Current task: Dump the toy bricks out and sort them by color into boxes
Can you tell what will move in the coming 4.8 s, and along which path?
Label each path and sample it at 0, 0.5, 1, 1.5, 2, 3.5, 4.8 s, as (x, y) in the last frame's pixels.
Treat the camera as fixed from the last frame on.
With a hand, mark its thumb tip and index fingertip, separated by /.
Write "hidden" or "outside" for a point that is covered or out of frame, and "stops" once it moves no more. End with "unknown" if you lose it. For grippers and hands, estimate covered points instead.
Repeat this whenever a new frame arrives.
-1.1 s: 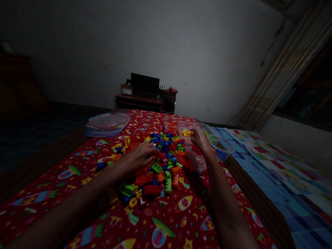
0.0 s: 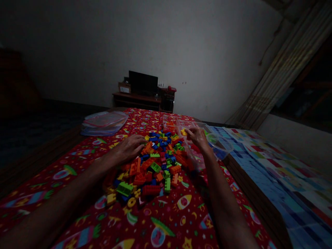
left hand: (145, 144)/(148, 144) (145, 144)/(148, 143) (141, 140)/(144, 140) (138, 140)/(143, 139) (145, 141)/(148, 139) (149, 146)/(151, 144) (179, 218)/(189, 202)
right hand: (185, 130)/(186, 138) (189, 135)/(186, 133) (176, 141)/(173, 142) (177, 132)/(177, 135) (165, 138)/(168, 141) (169, 149)/(166, 148) (171, 140)/(170, 139)

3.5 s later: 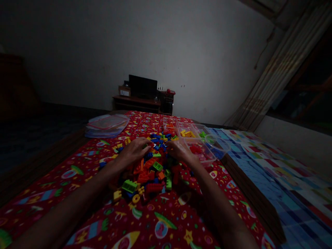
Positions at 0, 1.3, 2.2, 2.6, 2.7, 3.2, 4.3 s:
pile of colorful toy bricks: (148, 168) (146, 163) (150, 164) (149, 164) (148, 164) (150, 159) (154, 165)
left hand: (151, 146)/(153, 145) (181, 210)/(190, 196) (158, 159)/(161, 152) (160, 159)/(165, 157) (165, 166)/(169, 164) (170, 160)/(180, 157) (179, 168)/(183, 164)
right hand: (170, 150)/(167, 149) (171, 141)/(170, 140) (181, 150)/(177, 149) (176, 146)/(175, 147) (176, 146)/(175, 147) (180, 139)/(179, 140) (188, 132)/(186, 135)

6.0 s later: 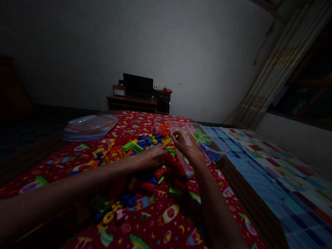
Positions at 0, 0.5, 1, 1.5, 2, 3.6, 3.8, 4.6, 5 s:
pile of colorful toy bricks: (136, 173) (136, 173) (136, 173) (137, 163) (135, 165) hidden (129, 176) (131, 178) (132, 177)
orange toy brick: hidden (157, 146) (164, 124) hidden hidden hidden hidden hidden hidden
left hand: (164, 161)/(166, 159) (165, 149)/(160, 151) (166, 120)/(167, 123) (185, 175)/(181, 165) (176, 172)/(179, 170) unknown
right hand: (174, 136)/(172, 140) (176, 135)/(175, 139) (180, 133)/(178, 136) (177, 134)/(176, 137) (178, 134)/(176, 136) (165, 145)/(164, 147) (155, 156)/(152, 150) (146, 161)/(141, 156) (162, 152)/(155, 154)

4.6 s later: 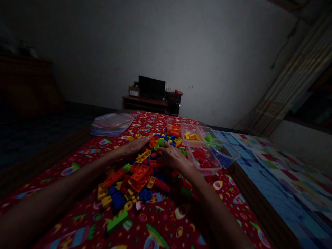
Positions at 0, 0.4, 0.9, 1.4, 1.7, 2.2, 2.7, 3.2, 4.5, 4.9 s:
pile of colorful toy bricks: (145, 173) (146, 172) (146, 172) (146, 172) (146, 172) (146, 172) (146, 172) (146, 172) (146, 168) (149, 163)
green toy brick: hidden hidden hidden (172, 154) (180, 146) (210, 129) hidden hidden hidden hidden
left hand: (152, 139)/(155, 138) (149, 149)/(150, 146) (149, 148)/(150, 143) (152, 153)/(155, 153) (146, 144)/(149, 142) (133, 141)/(132, 137) (128, 142)/(130, 137) (128, 144)/(129, 140) stops
right hand: (160, 158)/(156, 153) (175, 152)/(168, 153) (169, 155)/(166, 147) (173, 160)/(172, 158) (181, 150)/(177, 148) (212, 131)/(212, 130) (179, 131)/(179, 133) (158, 148)/(159, 143) (107, 246)/(85, 242) (126, 189)/(121, 185)

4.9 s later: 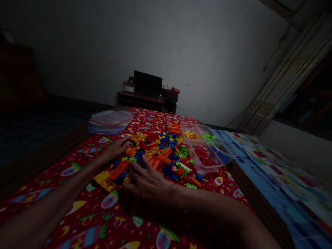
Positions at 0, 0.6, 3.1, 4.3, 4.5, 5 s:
orange toy brick: hidden hidden hidden (182, 140) (178, 124) hidden
left hand: (130, 142)/(132, 138) (141, 140)/(141, 136) (177, 145)/(182, 142) (179, 141)/(180, 142) (177, 126)/(177, 126) (179, 131)/(179, 132)
right hand: (133, 187)/(128, 184) (179, 134)/(175, 132) (198, 130)/(193, 128) (196, 130)/(192, 129) stops

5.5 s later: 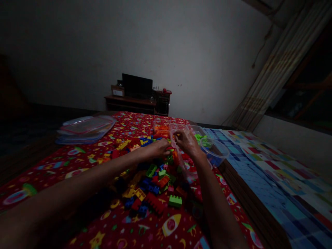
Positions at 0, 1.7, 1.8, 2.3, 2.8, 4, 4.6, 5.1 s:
yellow toy brick: hidden hidden hidden hidden hidden hidden (131, 144) (169, 135)
right hand: (177, 137)/(172, 138) (150, 161)/(148, 159) (156, 158)/(154, 158) (162, 150)/(161, 151) (164, 148)/(162, 147) (158, 138)/(157, 138) (133, 147)/(129, 143) (170, 138)/(172, 143)

